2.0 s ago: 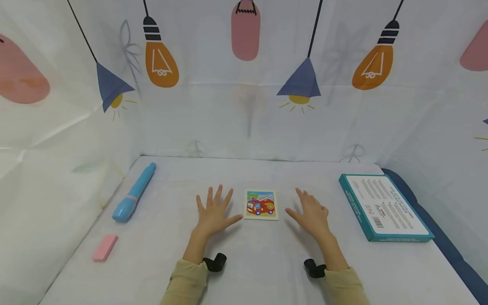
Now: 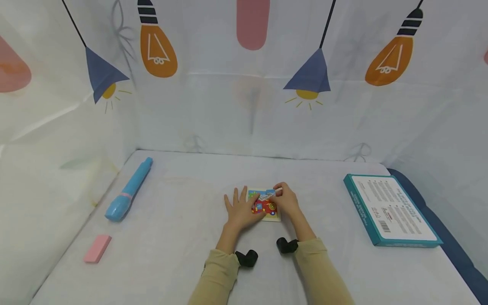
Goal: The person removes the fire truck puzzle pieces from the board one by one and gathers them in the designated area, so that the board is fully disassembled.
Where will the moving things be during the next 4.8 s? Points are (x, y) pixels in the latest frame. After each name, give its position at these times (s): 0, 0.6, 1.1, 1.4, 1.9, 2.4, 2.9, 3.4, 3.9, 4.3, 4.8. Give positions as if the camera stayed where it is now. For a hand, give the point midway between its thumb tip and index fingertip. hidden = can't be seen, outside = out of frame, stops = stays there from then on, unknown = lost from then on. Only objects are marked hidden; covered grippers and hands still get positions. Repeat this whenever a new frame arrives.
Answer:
blue sky corner puzzle piece: (271, 194) (291, 192) (306, 193) (317, 194) (327, 194) (329, 199) stops
right hand: (274, 195) (294, 194) (312, 194) (323, 194) (333, 196) (337, 201) (328, 195) (295, 192) (275, 195) (268, 197) (267, 200)

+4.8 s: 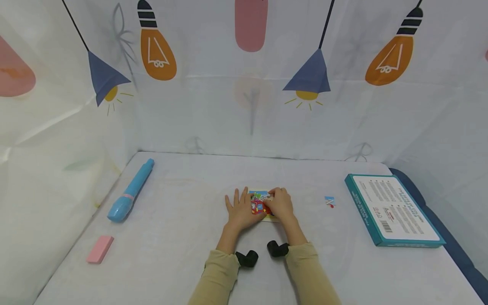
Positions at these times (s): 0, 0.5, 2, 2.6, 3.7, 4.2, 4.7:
blue and green edge puzzle piece: (263, 195) (263, 192) (298, 192) (309, 196) (321, 198) stops
right hand: (268, 200) (268, 194) (306, 194) (318, 198) (331, 203) (318, 193) (292, 191)

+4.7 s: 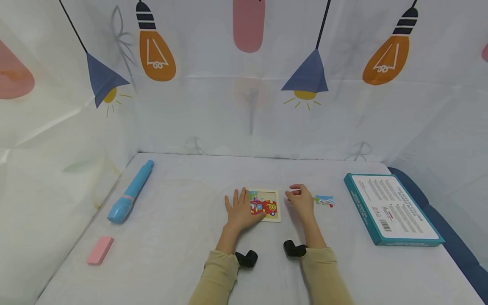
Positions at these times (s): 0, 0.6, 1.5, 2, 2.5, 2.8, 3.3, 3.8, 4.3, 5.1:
green tree corner puzzle piece: (253, 195) (253, 195) (253, 194) (262, 191) (277, 192) (287, 193) (299, 195) (306, 196) stops
right hand: (291, 191) (272, 193) (256, 200) (265, 192) (282, 192) (293, 193) (305, 195) (314, 198) (315, 197) (287, 195)

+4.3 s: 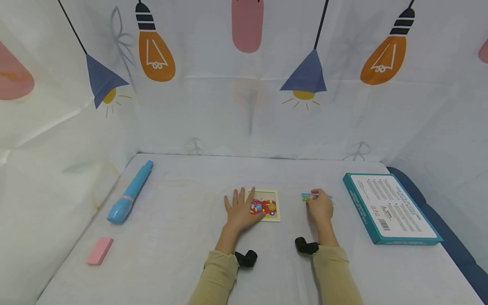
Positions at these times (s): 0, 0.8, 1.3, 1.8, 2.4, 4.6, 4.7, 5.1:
red puzzle piece with yellow hose reel: (271, 206) (271, 206) (271, 206) (271, 204) (279, 199) (328, 209) stops
right hand: (314, 197) (286, 195) (275, 204) (274, 207) (283, 201) (338, 210) stops

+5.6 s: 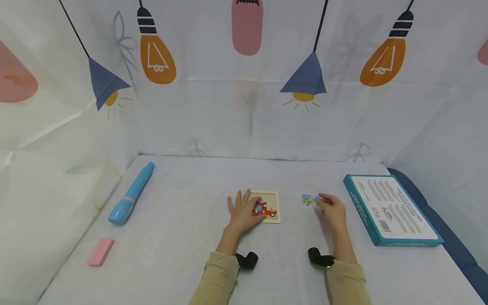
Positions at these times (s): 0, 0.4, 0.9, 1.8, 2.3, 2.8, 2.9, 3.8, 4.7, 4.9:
red and blue center puzzle piece: (262, 208) (262, 208) (262, 208) (262, 208) (262, 206) (262, 206) (263, 206) (297, 205) (317, 209) (319, 210)
right hand: (322, 199) (306, 197) (286, 198) (263, 205) (262, 206) (263, 204) (265, 202) (298, 202) (320, 209) (323, 210)

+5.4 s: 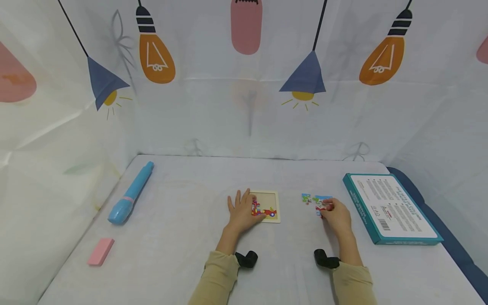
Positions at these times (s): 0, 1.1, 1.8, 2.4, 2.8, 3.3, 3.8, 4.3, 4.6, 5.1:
red truck cab puzzle piece: (255, 203) (255, 203) (255, 203) (255, 202) (271, 195) (291, 199) (307, 205) (310, 206) (309, 207) hidden
right hand: (326, 209) (285, 198) (256, 205) (257, 204) (272, 197) (293, 200) (311, 206) (316, 208) (312, 205) (294, 202)

